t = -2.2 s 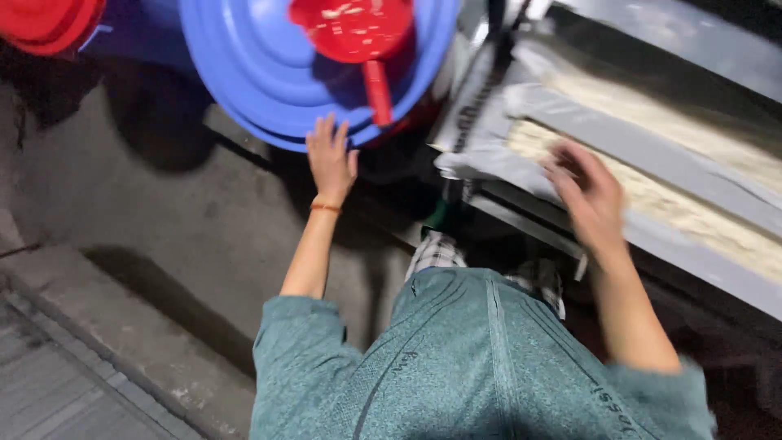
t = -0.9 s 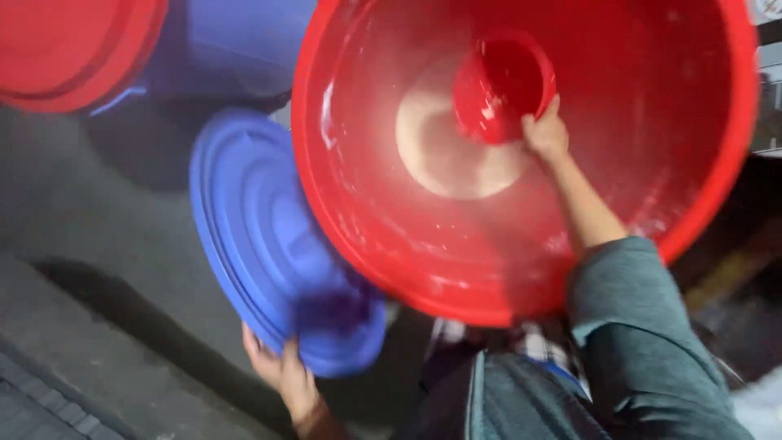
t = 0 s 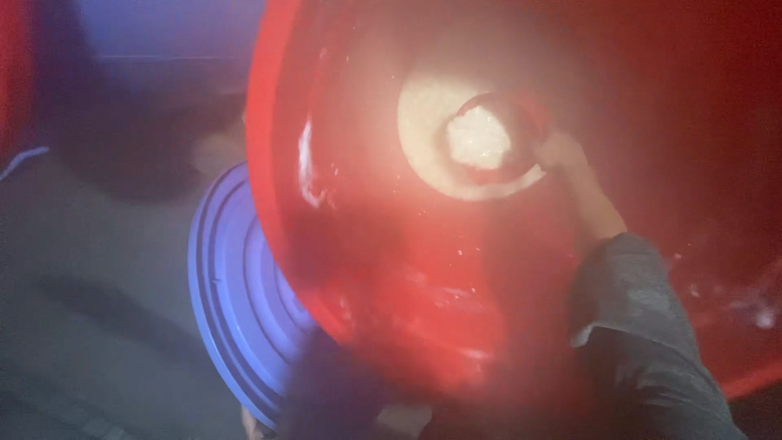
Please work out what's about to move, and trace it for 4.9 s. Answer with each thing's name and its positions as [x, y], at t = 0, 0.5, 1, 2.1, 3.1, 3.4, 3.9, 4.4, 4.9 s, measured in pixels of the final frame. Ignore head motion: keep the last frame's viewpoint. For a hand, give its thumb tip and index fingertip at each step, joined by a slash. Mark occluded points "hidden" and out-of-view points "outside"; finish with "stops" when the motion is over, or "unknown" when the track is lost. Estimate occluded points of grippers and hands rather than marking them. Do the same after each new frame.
red plastic scoop: [495, 137] [650, 312] outside outside outside outside outside outside outside
round blue lid: [226, 426] outside [578, 171] [487, 150] stops
right hand: [521, 145]/[537, 132] outside outside outside outside outside outside outside outside

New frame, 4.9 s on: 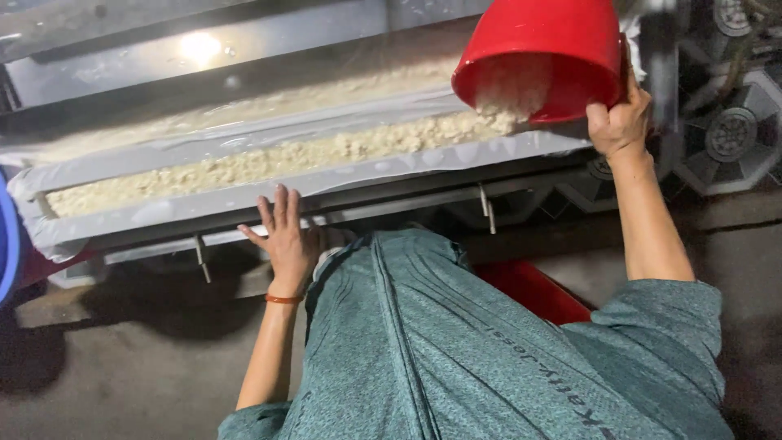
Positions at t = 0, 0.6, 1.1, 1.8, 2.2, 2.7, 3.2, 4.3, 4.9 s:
red plastic scoop: [540, 56] [681, 53] [617, 54] [526, 62] [450, 68] [345, 82] [276, 93] [201, 157] hidden
left hand: [317, 224]/[293, 190] [312, 223]/[290, 188] [315, 219]/[291, 187] [314, 224]/[295, 189] [321, 225]/[297, 190] [283, 239]/[257, 207] [193, 226]/[155, 206] [76, 229]/[55, 215] [66, 178]/[52, 178]
right hand: [596, 95]/[614, 42] [725, 100]/[730, 105] [665, 102]/[676, 112] [562, 122]/[575, 101] [477, 130]/[509, 160] [356, 147]/[353, 96] [255, 175]/[238, 129] [167, 196]/[87, 178] unknown

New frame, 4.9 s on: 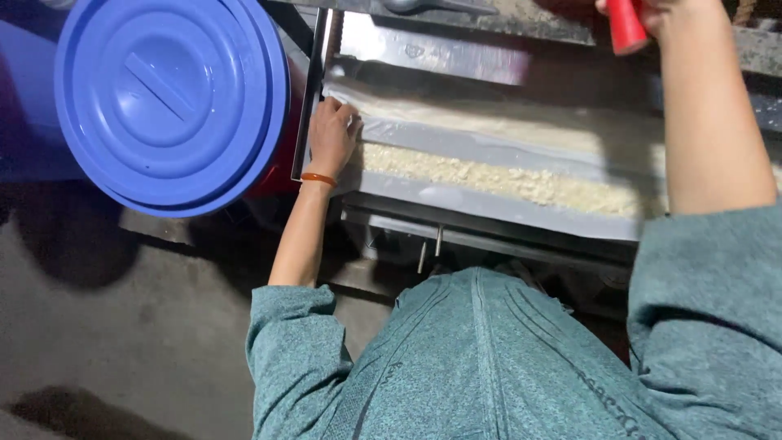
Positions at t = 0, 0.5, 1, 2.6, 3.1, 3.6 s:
white cloth liner: [586, 193] [587, 196] [607, 196] [630, 220] [605, 203] [635, 212]
left hand: [359, 124]/[354, 119] [351, 144]/[353, 138] [331, 132]/[333, 127] [351, 151]/[344, 122] [496, 216]/[489, 215] [492, 205]/[502, 202]

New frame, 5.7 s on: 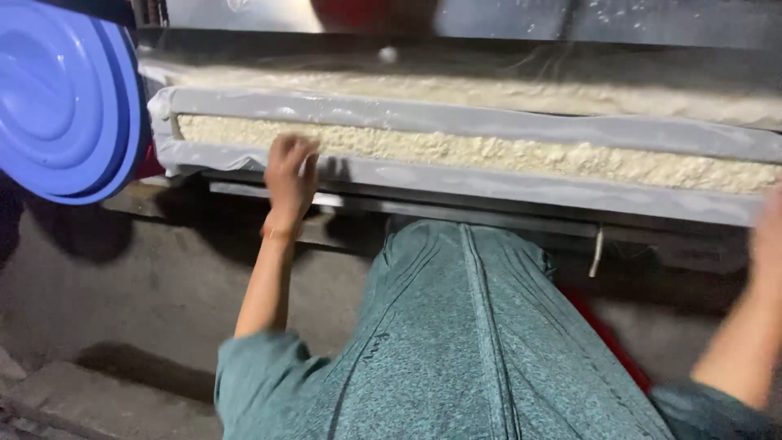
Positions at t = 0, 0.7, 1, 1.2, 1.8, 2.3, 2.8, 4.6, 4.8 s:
white cloth liner: [477, 153] [456, 157] [471, 157] [483, 159] [493, 155] [502, 164] [508, 159] [424, 148] [394, 145]
left hand: [316, 150]/[316, 142] [350, 133]/[348, 134] [341, 134]/[340, 137] [339, 132]/[337, 137] [319, 129]/[331, 126] [332, 123]/[336, 124] [748, 140]/[770, 137] [253, 174]/[229, 150] [171, 136]/[160, 124]

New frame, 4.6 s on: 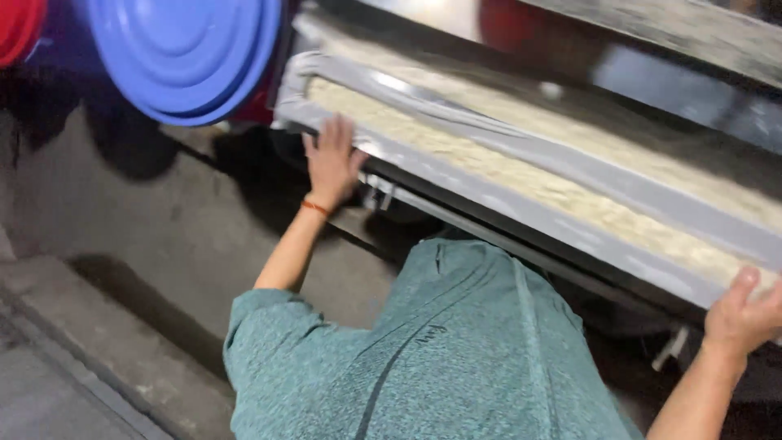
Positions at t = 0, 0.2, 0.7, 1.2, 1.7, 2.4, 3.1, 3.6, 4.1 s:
white cloth liner: [538, 186] [521, 175] [510, 170] [491, 160] [443, 140] [453, 151] [482, 156] [513, 170] [496, 166]
left hand: [364, 154]/[352, 125] [303, 94]/[299, 79] [291, 72]/[292, 63] [280, 44]/[272, 24] [276, 90]/[276, 95] [303, 108]/[307, 101] [269, 102]/[263, 98] [253, 91]/[245, 87] [291, 50]/[285, 36]
right hand: [726, 253]/[757, 233] [571, 159]/[576, 142] [432, 123]/[433, 102] [451, 57]/[443, 53] [303, 65]/[298, 62] [345, 77]/[345, 79] [349, 143]/[348, 129] [448, 207]/[444, 203] [419, 154]/[416, 140]

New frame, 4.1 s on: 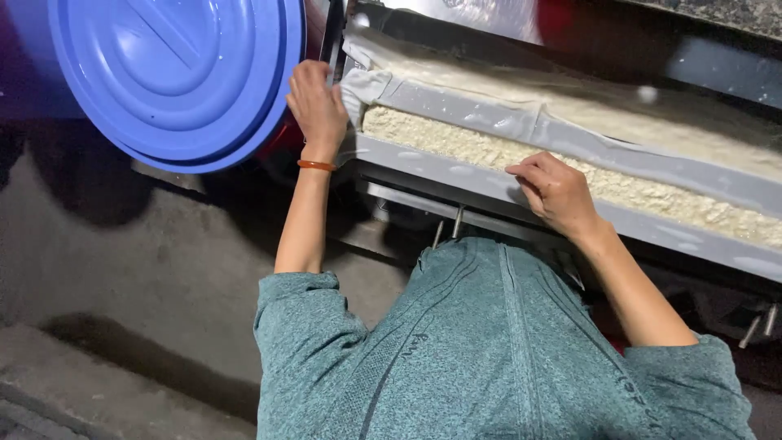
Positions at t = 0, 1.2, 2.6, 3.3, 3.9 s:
white cloth liner: [611, 189] [648, 190] [663, 207] [668, 213] [642, 211]
left hand: [339, 85]/[335, 71] [330, 97]/[336, 102] [670, 224]/[698, 201] [731, 215]/[745, 220] [678, 255]/[718, 258]
right hand: [511, 184]/[509, 171] [508, 136]/[505, 141] outside outside outside

